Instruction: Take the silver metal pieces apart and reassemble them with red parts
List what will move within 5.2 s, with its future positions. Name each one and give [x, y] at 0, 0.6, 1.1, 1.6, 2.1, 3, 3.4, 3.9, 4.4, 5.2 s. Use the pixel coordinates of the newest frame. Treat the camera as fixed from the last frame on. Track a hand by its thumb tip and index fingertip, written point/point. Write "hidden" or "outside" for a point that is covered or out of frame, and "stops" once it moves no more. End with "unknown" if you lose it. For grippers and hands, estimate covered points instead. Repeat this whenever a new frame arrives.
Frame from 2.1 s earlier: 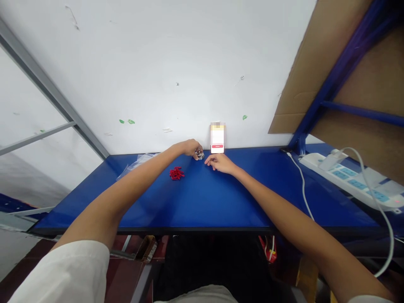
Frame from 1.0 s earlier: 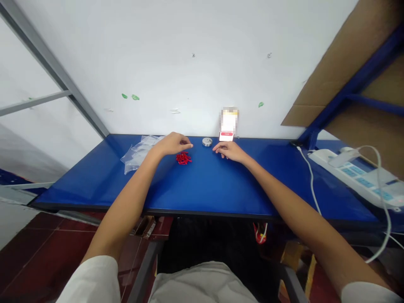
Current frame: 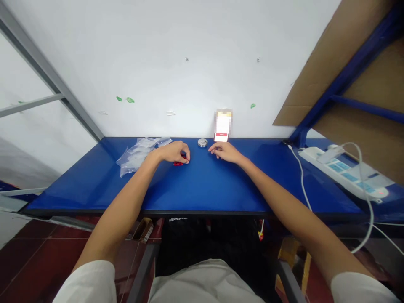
silver metal disc: [203, 141] [203, 141] [204, 142] [214, 141] [207, 148] [207, 147] [205, 147] stops
left hand: [188, 163]/[189, 163] [191, 149]/[192, 150] [196, 150]/[196, 150] [202, 150]/[201, 149] [204, 146]/[196, 145] [204, 144]/[203, 145] [203, 147]/[202, 150] [200, 148]/[200, 150] [203, 149]/[202, 152] [206, 146]/[202, 149]
right hand: [214, 152]/[210, 152] [207, 150]/[202, 144] [206, 150]/[206, 144] [215, 138]/[214, 138] [207, 148]/[207, 146] [206, 146]/[206, 144] [206, 148]/[203, 143] [205, 150]/[197, 143] [205, 149]/[199, 144] [205, 146]/[203, 146]

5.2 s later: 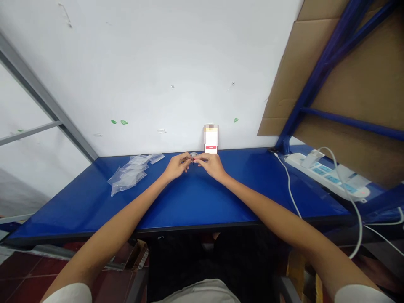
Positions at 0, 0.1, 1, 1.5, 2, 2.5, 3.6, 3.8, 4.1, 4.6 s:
silver metal disc: [192, 159] [191, 160] [210, 161] [220, 161] [229, 161] stops
silver metal disc: hidden hidden [194, 156] [194, 156] [194, 156] [195, 156] [200, 155] [202, 154] stops
small red part: [193, 159] [193, 160] [211, 159] [220, 159] [229, 159] stops
small red part: hidden hidden hidden hidden hidden hidden hidden [170, 165] [170, 156] [177, 158]
left hand: [194, 160]/[191, 163] [194, 160]/[191, 163] [183, 155]/[182, 157] [172, 161]/[171, 163] [169, 167]/[173, 168] [171, 166]/[172, 168] [170, 170]/[172, 170] [171, 168]/[172, 169] [170, 159]/[171, 158] [178, 160]/[180, 158]
right hand: [193, 160]/[192, 160] [193, 160]/[192, 160] [213, 156]/[211, 157] [210, 157]/[210, 157] [198, 163]/[193, 160] [198, 162]/[197, 160] [203, 160]/[198, 156] [206, 159]/[200, 155] [210, 156]/[203, 150] [209, 152]/[203, 145]

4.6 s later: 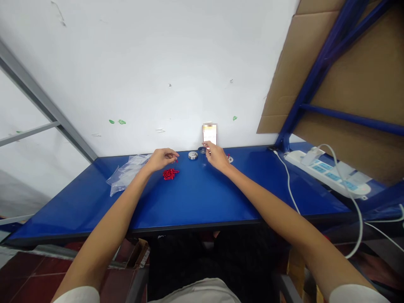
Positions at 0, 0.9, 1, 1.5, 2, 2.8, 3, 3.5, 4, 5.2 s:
silver metal disc: [202, 150] [197, 158] [196, 159] [196, 159] [196, 161] [192, 160] [191, 160] [191, 159] [197, 158] [225, 158]
small red part: [175, 157] [189, 156] [191, 157] [189, 156] [189, 159] [190, 159] [189, 159] [191, 158] [198, 157] hidden
left hand: [177, 159]/[179, 157] [193, 156]/[196, 157] [195, 159]/[197, 158] [194, 156]/[192, 158] [193, 161]/[195, 158] [189, 162]/[190, 162] [190, 163]/[190, 163] [193, 161]/[191, 162] [189, 163]/[187, 158] [181, 161]/[184, 160]
right hand: [208, 150]/[202, 144] [198, 156]/[197, 153] [197, 156]/[196, 154] [197, 158]/[196, 156] [195, 159]/[195, 157] [193, 163]/[189, 157] [192, 164]/[189, 158] [192, 160]/[192, 157] [200, 157]/[195, 157] [224, 154]/[220, 155]

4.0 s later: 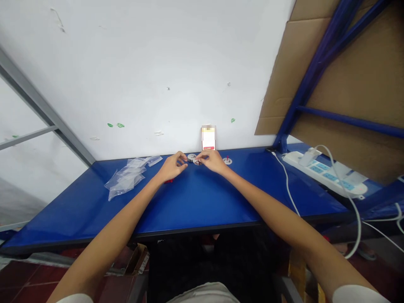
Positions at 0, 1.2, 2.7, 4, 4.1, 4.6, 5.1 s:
silver metal disc: [196, 161] [224, 160] [221, 162] stops
small red part: [198, 159] hidden [221, 161] stops
small red part: hidden hidden hidden [176, 167] [175, 161] [188, 164] [189, 163]
left hand: [188, 166]/[187, 161] [181, 164]/[183, 162] [172, 155]/[175, 152] [176, 168]/[178, 169] [177, 163]/[179, 162] [190, 166]/[190, 165] [188, 165]/[190, 165]
right hand: [200, 160]/[195, 160] [223, 156]/[219, 157] [196, 164]/[189, 158] [202, 157]/[198, 154] [199, 159]/[197, 157] [193, 165]/[191, 161] [191, 166]/[188, 161]

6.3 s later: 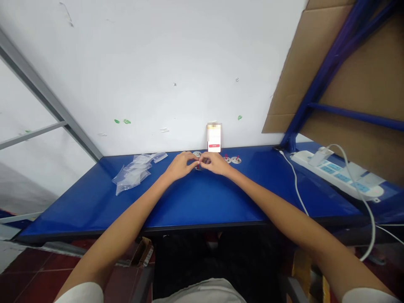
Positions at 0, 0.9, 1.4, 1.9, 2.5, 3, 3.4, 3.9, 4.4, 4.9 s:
silver metal disc: [198, 164] [223, 160] hidden hidden hidden hidden hidden hidden hidden hidden
silver metal disc: [197, 154] [197, 154] [197, 154] [197, 155] [208, 147] [205, 156] [199, 159] [198, 160] stops
small red part: [199, 161] [222, 156] hidden hidden hidden hidden hidden hidden hidden hidden
small red part: hidden hidden hidden hidden [178, 160] [189, 158] [190, 161] [193, 159] stops
left hand: [199, 163]/[200, 163] [186, 158]/[188, 160] [179, 159]/[179, 161] [170, 170]/[177, 171] [177, 163]/[179, 162] [190, 159]/[190, 158] [192, 162]/[189, 160] [194, 160]/[194, 159] [193, 162]/[194, 163] [195, 162]/[195, 164]
right hand: [201, 164]/[199, 164] [222, 161]/[221, 159] [203, 161]/[199, 155] [200, 160]/[198, 156] [210, 146]/[209, 146] [205, 154]/[206, 154] [198, 159]/[198, 158] [197, 159]/[196, 158] [196, 164]/[192, 160] [195, 164]/[193, 160]

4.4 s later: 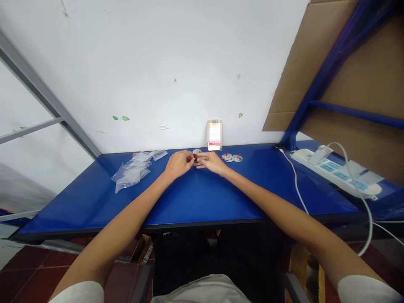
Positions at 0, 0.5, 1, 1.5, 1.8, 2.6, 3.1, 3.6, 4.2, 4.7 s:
silver metal disc: [196, 159] [196, 158] [198, 157] [217, 155] [228, 157] stops
silver metal disc: [197, 151] [197, 151] [197, 151] [197, 151] [197, 151] [197, 151] [197, 152] [208, 145] [201, 158] [199, 159]
small red part: [194, 158] [195, 158] [199, 157] [219, 152] [227, 155] hidden hidden hidden hidden hidden
small red part: hidden hidden hidden hidden hidden hidden hidden [175, 166] [186, 153] [193, 157]
left hand: [193, 159]/[194, 161] [195, 160]/[195, 162] [195, 155]/[195, 157] [188, 154]/[190, 153] [189, 156]/[190, 154] [176, 166]/[176, 167] [173, 168]/[176, 169] [173, 169]/[176, 169] [189, 154]/[187, 153] [195, 158]/[194, 156]
right hand: [196, 161]/[192, 158] [195, 162]/[193, 158] [201, 158]/[199, 159] [220, 151]/[221, 152] [230, 151]/[230, 151] [202, 159]/[196, 152] [201, 157]/[198, 156] [212, 145]/[208, 143] [198, 156]/[202, 155] [198, 158]/[200, 156]

